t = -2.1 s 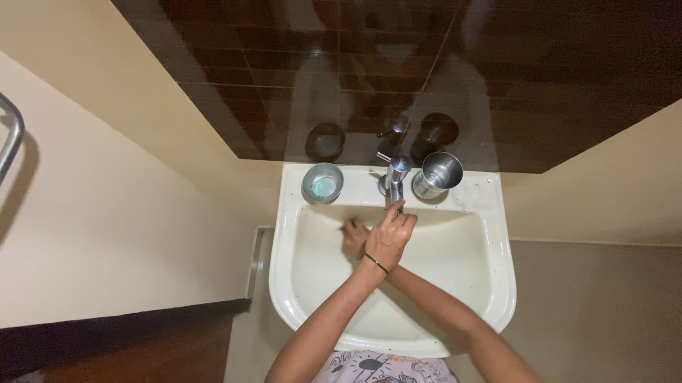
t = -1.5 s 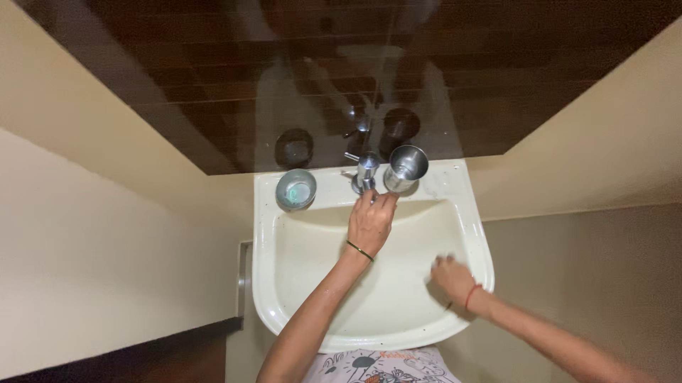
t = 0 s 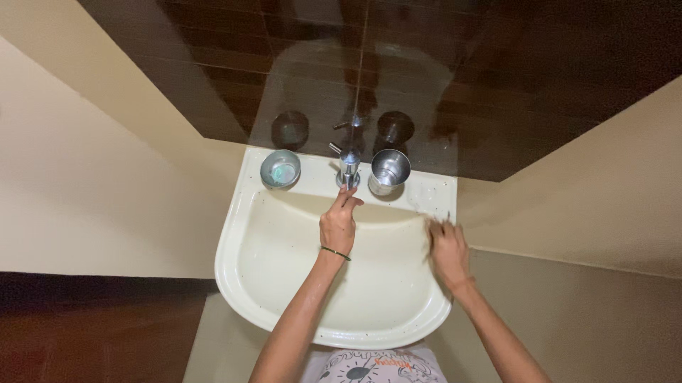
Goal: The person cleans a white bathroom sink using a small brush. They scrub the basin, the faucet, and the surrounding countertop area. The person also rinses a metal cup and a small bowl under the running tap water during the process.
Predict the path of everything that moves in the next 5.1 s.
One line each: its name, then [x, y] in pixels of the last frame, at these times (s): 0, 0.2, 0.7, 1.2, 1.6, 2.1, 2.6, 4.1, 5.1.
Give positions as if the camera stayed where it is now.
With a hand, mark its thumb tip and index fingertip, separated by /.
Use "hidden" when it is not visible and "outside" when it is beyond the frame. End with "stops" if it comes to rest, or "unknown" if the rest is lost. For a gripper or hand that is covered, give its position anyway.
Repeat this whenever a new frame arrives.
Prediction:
brown fibre scrubbing brush: [433, 230] [436, 271] [444, 185] [440, 264] [440, 234] [440, 212] [388, 213] [407, 219] [435, 233]
right hand: [433, 231]/[432, 223] [440, 277]/[435, 263] [446, 193]/[441, 182] [439, 269]/[439, 258] [442, 237]/[440, 230] [439, 215]/[440, 212] [392, 214]/[393, 210] [414, 219]/[414, 218] [440, 248]/[432, 239]

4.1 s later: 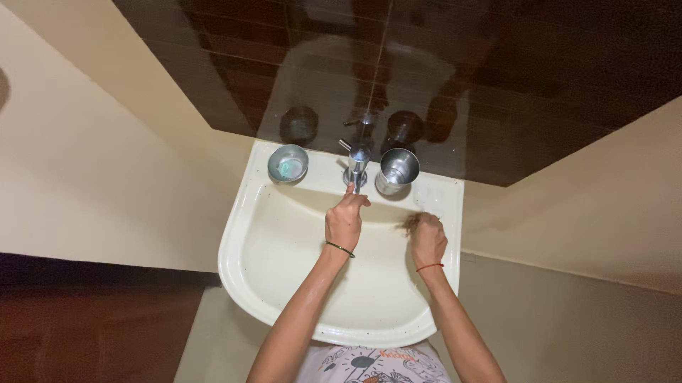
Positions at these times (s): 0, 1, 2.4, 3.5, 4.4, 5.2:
brown fibre scrubbing brush: [411, 222] [439, 236] [427, 204] hidden [392, 209] [396, 225]
stainless steel cup: [397, 170] [397, 170] [396, 177] [382, 168] [399, 168] [414, 173]
left hand: [352, 204]/[364, 203] [353, 205]/[365, 205] [395, 197]/[396, 191] [383, 189]/[385, 185] [399, 192]/[399, 186] [406, 194]/[410, 185]
right hand: [418, 223]/[418, 222] [443, 252]/[436, 242] [427, 205]/[423, 198] [373, 182]/[376, 172] [387, 214]/[385, 204] [398, 227]/[395, 220]

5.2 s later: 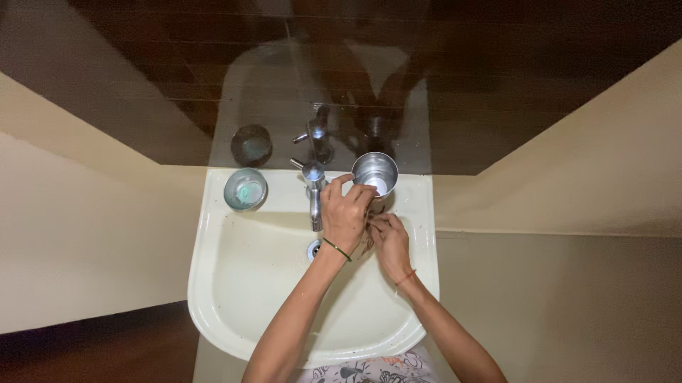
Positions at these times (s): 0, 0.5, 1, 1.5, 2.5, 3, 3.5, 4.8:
brown fibre scrubbing brush: [371, 227] [378, 248] [383, 249] [384, 251] [387, 255] [304, 177] [330, 173] [320, 227]
stainless steel cup: [374, 177] [403, 179] [411, 181] [416, 181] [421, 186] stops
left hand: [369, 199]/[372, 189] [395, 199]/[398, 192] [405, 200]/[406, 195] [407, 201]/[409, 196] [418, 214]/[412, 199] [301, 216]/[290, 198] [286, 222]/[283, 203] [263, 217]/[259, 197]
right hand: [373, 229]/[370, 221] [383, 243]/[379, 236] [388, 244]/[385, 236] [391, 245]/[388, 237] [389, 243]/[391, 230] [306, 182]/[305, 172] [332, 166]/[331, 158] [327, 224]/[333, 219]

